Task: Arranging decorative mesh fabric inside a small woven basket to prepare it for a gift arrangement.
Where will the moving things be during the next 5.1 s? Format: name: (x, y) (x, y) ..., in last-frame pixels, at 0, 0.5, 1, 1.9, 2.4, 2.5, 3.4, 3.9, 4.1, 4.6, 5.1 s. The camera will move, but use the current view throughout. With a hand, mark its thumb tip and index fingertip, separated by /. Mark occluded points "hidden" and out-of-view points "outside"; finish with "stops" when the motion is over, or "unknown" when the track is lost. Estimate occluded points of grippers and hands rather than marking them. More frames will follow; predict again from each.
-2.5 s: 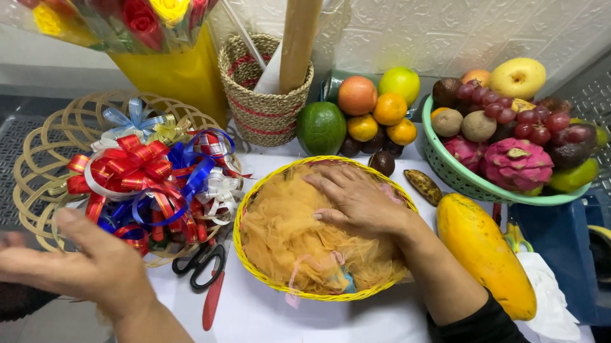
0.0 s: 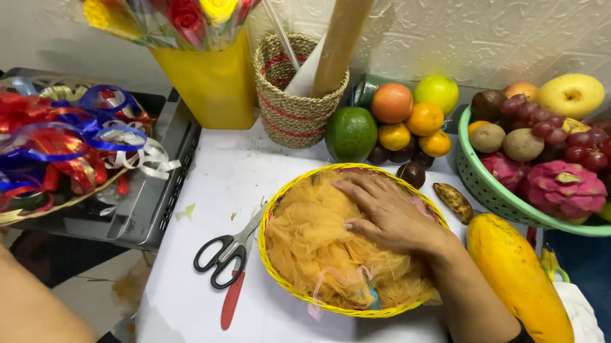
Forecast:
yellow woven basket: (353, 240) (353, 240) (353, 240) (317, 240) (295, 237) (293, 237) (322, 236) (329, 239) (342, 240) (356, 240) (356, 240)
orange mesh fabric: (334, 243) (330, 242) (327, 243) (299, 241) (283, 237) (282, 235) (305, 233) (312, 236) (323, 239) (349, 238) (350, 239)
black-handled scissors: (236, 244) (236, 244) (236, 244) (204, 215) (207, 238) stops
right hand: (342, 226)/(332, 183) (339, 227)/(330, 181) (356, 239)/(345, 184) (340, 289)/(338, 220) (325, 284)/(319, 218) (331, 275)/(321, 211) (333, 260)/(328, 208) (336, 263)/(330, 197) (329, 265)/(321, 206) (344, 266)/(346, 203) (344, 274)/(350, 199)

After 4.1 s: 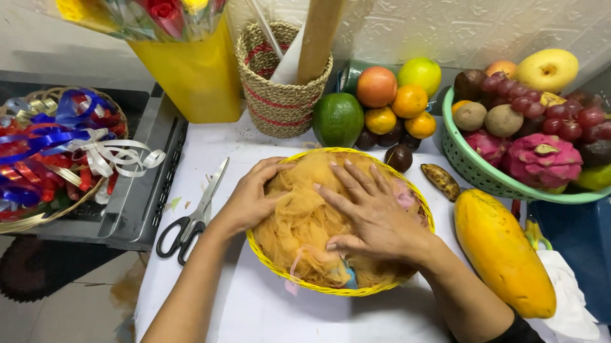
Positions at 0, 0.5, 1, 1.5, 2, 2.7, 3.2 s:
yellow woven basket: (339, 222) (353, 222) stops
orange mesh fabric: (320, 221) (345, 218) (347, 219) (338, 219) stops
black-handled scissors: (195, 219) (195, 219) (195, 219) (195, 219) (214, 209) (226, 271) (212, 240)
left hand: (292, 193)/(296, 168) (330, 189)/(340, 162) (333, 210)/(338, 173) (281, 188)/(268, 148) (212, 235)/(214, 209) (230, 278)/(226, 254) (214, 251)/(204, 230)
right hand: (327, 245)/(317, 189) (342, 246)/(341, 185) (343, 254)/(344, 181) (347, 251)/(344, 184) stops

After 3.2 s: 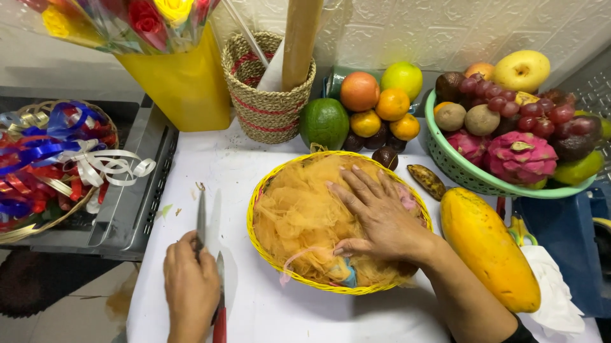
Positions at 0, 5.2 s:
tan wicker tray of ribbon bows: (38, 170) (82, 171)
black-handled scissors: (200, 243) (233, 232)
left hand: (203, 254)/(194, 233) (33, 257)/(36, 244)

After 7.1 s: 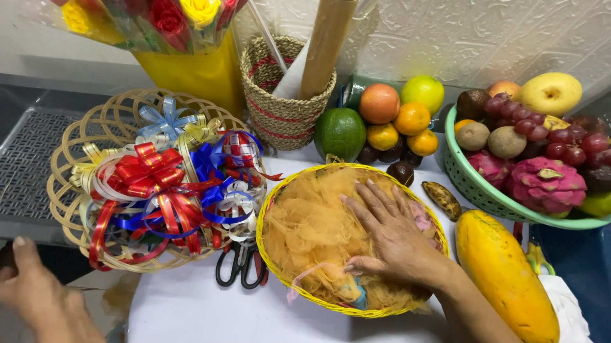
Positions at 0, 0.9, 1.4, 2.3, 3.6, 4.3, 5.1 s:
gray plastic crate: (36, 164) (40, 158) (50, 155) (99, 150) stops
left hand: (15, 241)/(16, 255) (30, 203)/(50, 197) (24, 198)/(45, 197) (40, 222)/(48, 229) (88, 217)/(83, 207) (248, 223)/(230, 185) (218, 234)/(212, 176)

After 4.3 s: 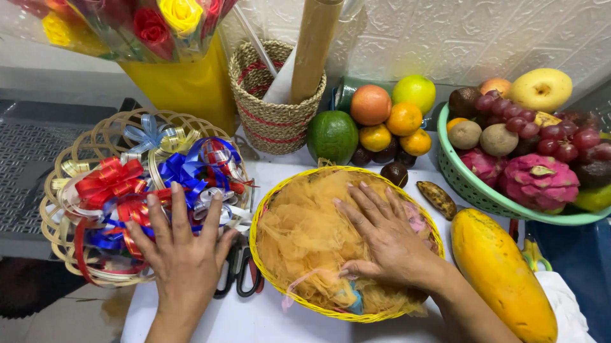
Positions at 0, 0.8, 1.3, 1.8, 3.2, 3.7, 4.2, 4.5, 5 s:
tan wicker tray of ribbon bows: (145, 195) (145, 195) (145, 195) (145, 195) (145, 195) (144, 197) (160, 203) stops
left hand: (238, 232)/(218, 194) (206, 245)/(197, 187) (336, 248)/(332, 207) (279, 281)/(273, 272) (238, 231)/(232, 214) (217, 218)/(207, 197) (337, 222)/(324, 175) (355, 221)/(346, 184) (351, 214)/(334, 190)
right hand: (339, 274)/(337, 202) (343, 273)/(339, 204) (343, 255)/(351, 189) (330, 272)/(327, 207) (329, 267)/(325, 205) (331, 266)/(325, 205) (329, 266)/(326, 202) (343, 272)/(337, 204) (363, 255)/(369, 194)

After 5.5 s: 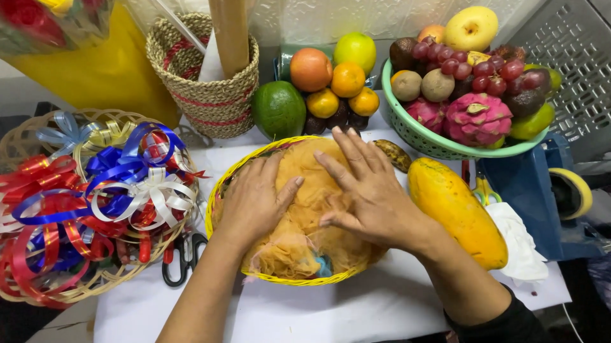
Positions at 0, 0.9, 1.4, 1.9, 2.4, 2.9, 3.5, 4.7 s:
left hand: (298, 177)/(281, 155) (302, 197)/(313, 155) (310, 190)/(303, 158) (313, 194)/(302, 159) (315, 195)/(301, 158) (314, 189)/(302, 148) (312, 191)/(300, 151) (307, 189)/(300, 162)
right hand: (314, 228)/(312, 158) (301, 288)/(283, 249) (315, 198)/(315, 157) (359, 235)/(346, 180) (346, 244)/(342, 179) (313, 243)/(312, 164) (310, 244)/(311, 167) (301, 226)/(297, 158)

